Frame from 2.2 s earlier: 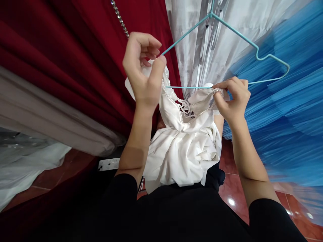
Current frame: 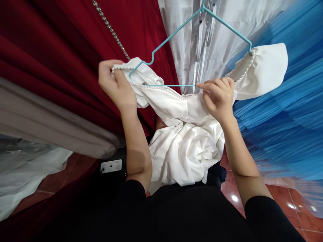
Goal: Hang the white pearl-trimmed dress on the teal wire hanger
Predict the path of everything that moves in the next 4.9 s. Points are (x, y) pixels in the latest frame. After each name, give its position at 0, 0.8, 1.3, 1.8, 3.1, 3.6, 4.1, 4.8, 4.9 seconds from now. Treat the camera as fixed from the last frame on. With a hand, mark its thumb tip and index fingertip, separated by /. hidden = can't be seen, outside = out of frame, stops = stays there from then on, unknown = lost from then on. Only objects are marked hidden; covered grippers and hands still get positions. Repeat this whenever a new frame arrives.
white pearl-trimmed dress: (186, 134) (190, 137) (188, 138) (192, 140) (186, 138) (190, 137) (192, 136) (185, 135) (185, 134)
teal wire hanger: (203, 52) (200, 49) (196, 50) (206, 49) (206, 50) (201, 50) (199, 50) (201, 51) (204, 51)
left hand: (111, 60)/(121, 66) (178, 90)/(183, 87) (174, 88)/(182, 85) (182, 89)/(188, 86) (191, 69)/(195, 71) (192, 86)/(199, 89) (191, 89)/(202, 89) (159, 72)/(157, 59) (143, 61)/(143, 56)
right hand: (205, 91)/(194, 86) (231, 72)/(244, 48) (270, 64)/(267, 61) (211, 94)/(204, 87) (209, 92)/(204, 90) (261, 77)/(273, 74) (260, 29)/(270, 13) (200, 93)/(193, 87) (202, 92)/(194, 87)

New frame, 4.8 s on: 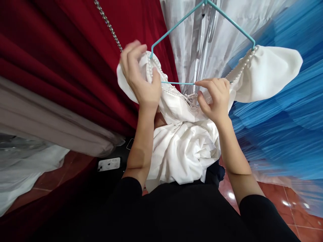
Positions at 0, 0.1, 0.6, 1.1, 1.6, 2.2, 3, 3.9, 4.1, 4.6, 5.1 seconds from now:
white pearl-trimmed dress: (185, 134) (185, 133) (186, 137) (191, 137) (188, 136) (189, 137) (182, 137) (187, 136) (188, 134) stops
left hand: (159, 69)/(157, 54) (142, 56)/(143, 51) (162, 96)/(161, 95) (181, 86)/(190, 81) (176, 84)/(184, 83) (184, 87)/(192, 84) (117, 69)/(119, 72) (191, 84)/(200, 86) (188, 85)/(198, 87) (187, 87)/(199, 88) (173, 79)/(181, 70)
right hand: (201, 92)/(194, 85) (203, 91)/(195, 85) (203, 92)/(193, 82) (212, 82)/(210, 68) (273, 55)/(268, 47) (218, 91)/(215, 89) (210, 93)/(205, 93) (231, 93)/(230, 94) (275, 82)/(278, 82) (261, 38)/(263, 39) (201, 93)/(194, 82)

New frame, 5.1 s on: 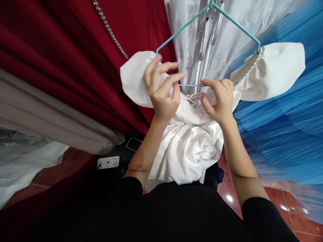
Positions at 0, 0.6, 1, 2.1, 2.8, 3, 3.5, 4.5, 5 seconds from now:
white pearl-trimmed dress: (189, 134) (185, 134) (187, 138) (189, 137) (188, 140) (186, 140) (181, 137) (189, 136) (189, 134)
left hand: (176, 81)/(184, 72) (127, 66)/(134, 62) (181, 101)/(185, 103) (184, 88)/(190, 86) (177, 96)/(182, 92) (152, 91)/(151, 88) (154, 42)/(145, 36) (190, 89)/(201, 90) (190, 89)/(198, 90)
right hand: (202, 95)/(196, 84) (202, 93)/(195, 88) (200, 93)/(193, 87) (257, 87)/(255, 89) (215, 87)/(210, 80) (215, 90)/(209, 87) (213, 91)/(209, 89) (304, 53)/(313, 52) (199, 94)/(196, 84)

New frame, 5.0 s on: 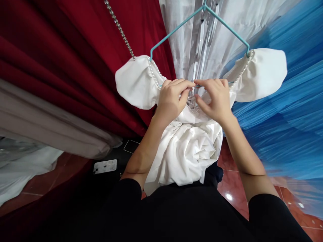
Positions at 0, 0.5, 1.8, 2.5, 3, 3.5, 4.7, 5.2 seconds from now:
white pearl-trimmed dress: (188, 134) (182, 135) (185, 136) (186, 138) (186, 138) (180, 138) hidden (185, 134)
left hand: (187, 88)/(195, 90) (151, 66)/(151, 51) (180, 85)/(184, 87) (181, 87)/(186, 88) (167, 93)/(167, 92) (123, 58)/(118, 56) (186, 89)/(198, 89) (154, 114)/(158, 109)
right hand: (196, 94)/(193, 84) (199, 92)/(191, 84) (245, 68)/(243, 53) (230, 103)/(227, 100) (210, 91)/(204, 86) (215, 95)/(204, 86) unknown

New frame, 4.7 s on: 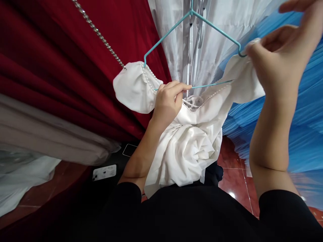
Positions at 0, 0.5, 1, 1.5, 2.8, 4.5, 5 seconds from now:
white pearl-trimmed dress: hidden (182, 135) (176, 135) (176, 135) (182, 133) (187, 135) (189, 135)
teal wire hanger: (193, 54) (196, 52) (196, 51) (195, 53) (198, 51) (185, 53) (192, 51)
left hand: (181, 91)/(192, 90) (151, 117)/(155, 112) (134, 144)/(128, 146) (140, 152)/(120, 148) (138, 60)/(134, 56) (180, 86)/(177, 87) (181, 88)/(183, 89)

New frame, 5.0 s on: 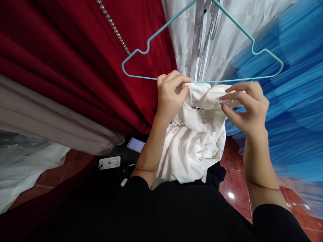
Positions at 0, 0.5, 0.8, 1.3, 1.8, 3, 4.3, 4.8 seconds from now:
white pearl-trimmed dress: (194, 134) (191, 137) (186, 136) (189, 136) (191, 134) (187, 133) (192, 133) (190, 132)
left hand: (189, 84)/(191, 85) (160, 96)/(154, 94) (120, 60)/(104, 71) (193, 71)/(195, 64) (191, 86)/(201, 87) (136, 60)/(141, 50) (182, 82)/(188, 83) (183, 80)/(183, 81)
right hand: (223, 101)/(221, 101) (217, 86)/(214, 84) (214, 88)/(212, 85) (211, 89)/(209, 85) (280, 80)/(286, 80) (200, 93)/(193, 85) unknown

